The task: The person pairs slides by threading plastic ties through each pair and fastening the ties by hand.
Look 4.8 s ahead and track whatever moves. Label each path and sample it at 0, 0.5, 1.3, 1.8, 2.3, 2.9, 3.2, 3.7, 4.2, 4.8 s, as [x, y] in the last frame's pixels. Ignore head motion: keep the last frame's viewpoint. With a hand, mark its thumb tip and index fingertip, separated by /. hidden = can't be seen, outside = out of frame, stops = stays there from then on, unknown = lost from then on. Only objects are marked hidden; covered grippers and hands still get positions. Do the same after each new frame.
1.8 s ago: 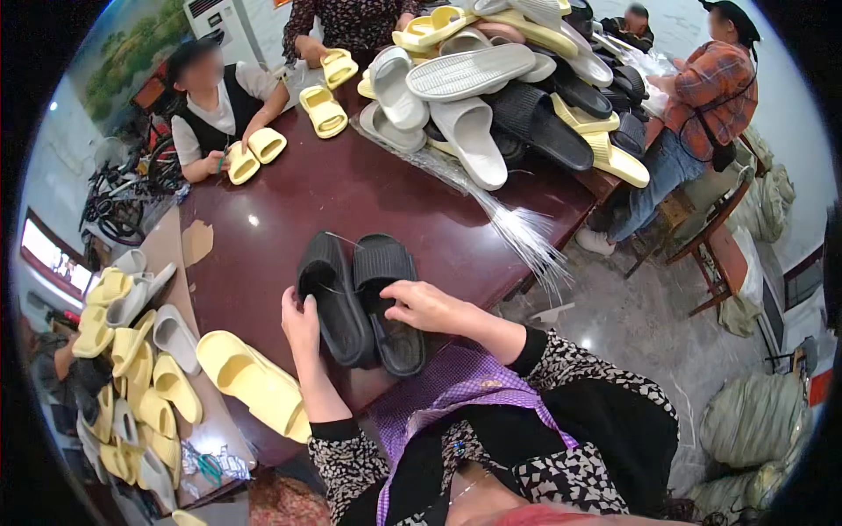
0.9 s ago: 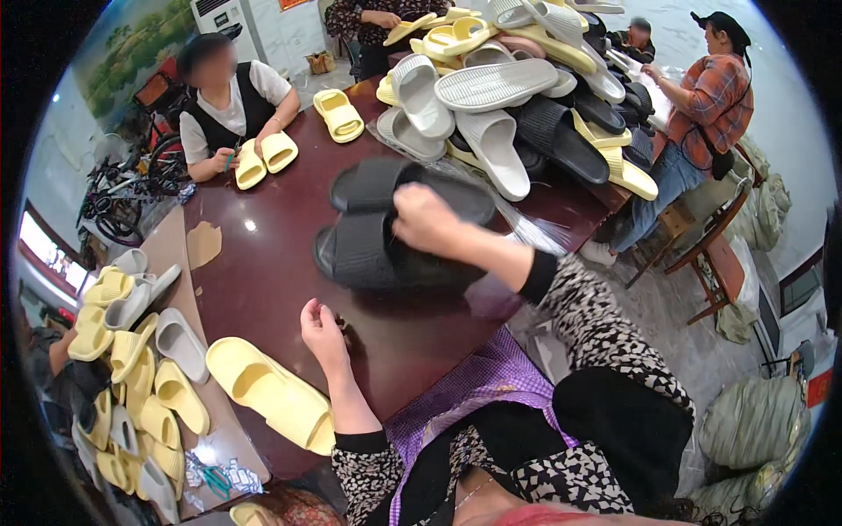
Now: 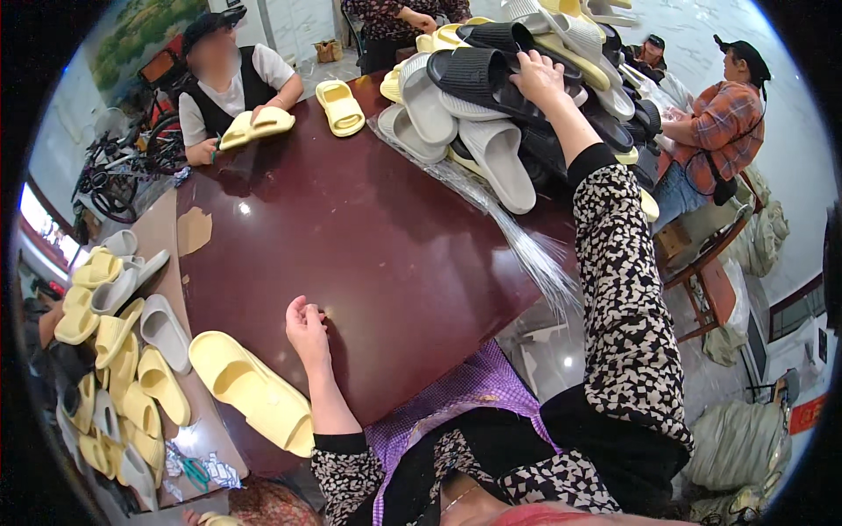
pair of black slides: [500, 74] [484, 78] [506, 72] stops
yellow slide: [270, 408] [270, 408] [282, 398] [285, 387] [343, 377] [348, 359] [337, 361] [297, 385] [326, 337] [325, 332]
yellow slide: [234, 373] [234, 373] [243, 369] [254, 341] [383, 315] [391, 305] [388, 303] [425, 285] [386, 302] [380, 302]
left hand: [310, 306]/[304, 296] [314, 305]/[304, 295] [252, 400]/[245, 399] [250, 373]/[245, 367] [357, 343]/[341, 322] [309, 398]/[295, 382] [311, 400]/[296, 384] [226, 394]/[221, 384] [269, 317]/[254, 308] [324, 353]/[316, 350]
right hand: [515, 81]/[520, 59] [503, 77]/[499, 53] [390, 344]/[383, 341] [398, 347]/[389, 345] [417, 288]/[405, 283] [433, 269]/[418, 272] [431, 275]/[415, 278] [459, 218]/[440, 217] [391, 247]/[385, 230] [391, 281]/[382, 263]

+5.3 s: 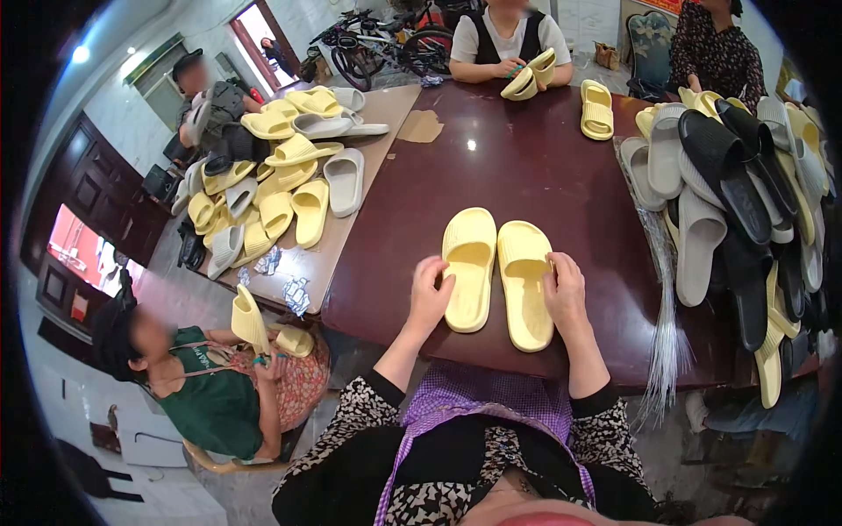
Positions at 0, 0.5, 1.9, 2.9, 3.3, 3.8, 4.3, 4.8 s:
yellow slide: [468, 268] [497, 295] [485, 266] [463, 270] stops
left hand: [450, 277]/[447, 268] [611, 386]/[614, 25] [486, 300]/[493, 292] [484, 317]/[489, 310] [498, 309]/[502, 299] [610, 323]/[617, 319] [612, 314]/[613, 310] [611, 319]/[612, 317]
right hand: [549, 275]/[552, 256] [561, 270]/[562, 254] [594, 338]/[600, 331] [656, 310]/[658, 309] [632, 308]/[633, 307] [623, 322]/[623, 320] [627, 317]/[627, 312] [635, 313]/[638, 301]

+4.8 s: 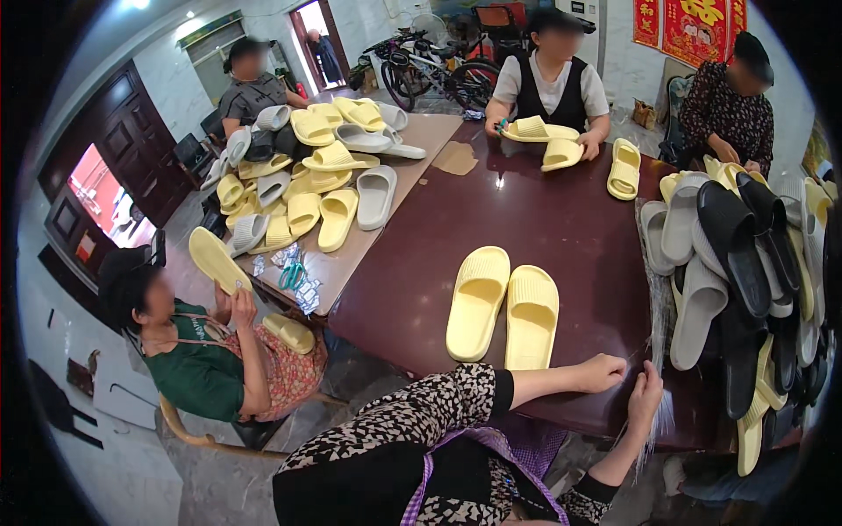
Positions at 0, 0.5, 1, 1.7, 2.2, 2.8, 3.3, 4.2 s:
clear plastic tie: [633, 359] [634, 363] [633, 372] [631, 377] [630, 379] [620, 370] [617, 388] hidden
left hand: [618, 377]/[619, 375] [616, 385]/[616, 383] [617, 396]/[618, 395] [614, 406]/[613, 406] [612, 393]/[611, 391] [607, 400]/[607, 397] [603, 403]/[602, 400] [540, 327]/[542, 321]
right hand: [643, 375]/[648, 362] [642, 376]/[648, 363] [642, 377]/[648, 363] [645, 376]/[652, 362] [644, 385]/[649, 371] [640, 355]/[643, 330] [645, 346]/[645, 329] [650, 347]/[647, 333]

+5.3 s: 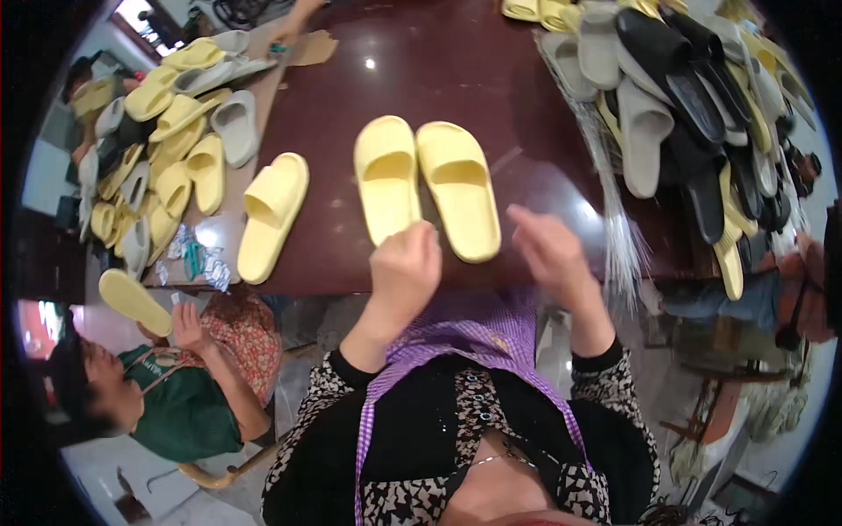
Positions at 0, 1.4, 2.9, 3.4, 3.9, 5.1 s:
yellow slide: [388, 178] [388, 178] [388, 178] [388, 178] [388, 178] [390, 217]
yellow slide: [458, 189] [458, 189] [458, 189] [458, 189] [458, 189] [453, 224]
clear plastic tie: hidden [456, 281] [457, 159] [416, 105] [406, 116] [451, 137]
left hand: [432, 236]/[430, 235] [441, 288]/[441, 282] [445, 189]/[443, 185] [439, 183]/[437, 180] [436, 186]/[435, 180] [438, 137]/[440, 138]
right hand: [527, 235]/[521, 210] [475, 279]/[478, 274] [479, 123]/[487, 126] [420, 113]/[424, 111] [405, 118]/[407, 121] [456, 128]/[451, 126]

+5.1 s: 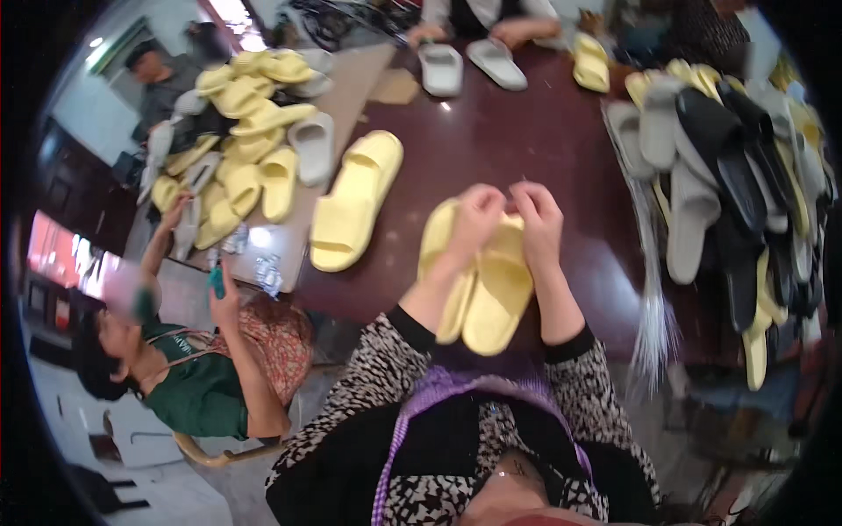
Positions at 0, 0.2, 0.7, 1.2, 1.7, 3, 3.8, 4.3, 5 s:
yellow slide: [443, 267] [459, 274] [462, 279] [462, 280] [462, 283] [449, 273] stops
clear plastic tie: [512, 200] [498, 183] [493, 198] stops
left hand: [499, 197]/[501, 198] [484, 189]/[487, 189] [484, 196]/[487, 195] [485, 195]/[487, 194] [485, 197]/[487, 197] [496, 202]/[496, 204] [495, 200]/[495, 201] [495, 200]/[496, 201] [485, 195]/[486, 196]

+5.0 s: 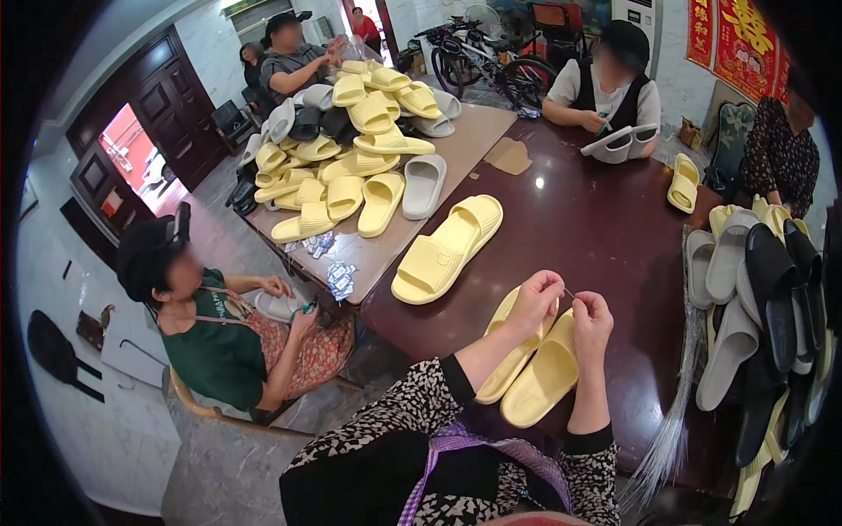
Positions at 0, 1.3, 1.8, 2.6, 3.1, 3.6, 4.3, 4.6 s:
yellow slide: [508, 346] [513, 342] [531, 342] [545, 342] [557, 346] [555, 347] [559, 350] [551, 357]
yellow slide: [543, 371] [550, 368] [576, 344] [589, 320] stops
clear plastic tie: [570, 293] hidden hidden hidden [535, 285] hidden hidden hidden
left hand: [561, 285]/[562, 286] [506, 306]/[503, 291] [509, 332]/[508, 318] [510, 339]/[511, 327] [509, 338]/[510, 328] [508, 337]/[509, 327] [509, 340]/[511, 328] [516, 347]/[514, 329]
right hand: [578, 301]/[577, 297] [572, 353]/[572, 346] [556, 343]/[569, 343] [572, 321]/[580, 324] [584, 322]/[591, 326] [588, 333]/[595, 326] [613, 368]/[634, 338] [601, 362]/[617, 339]

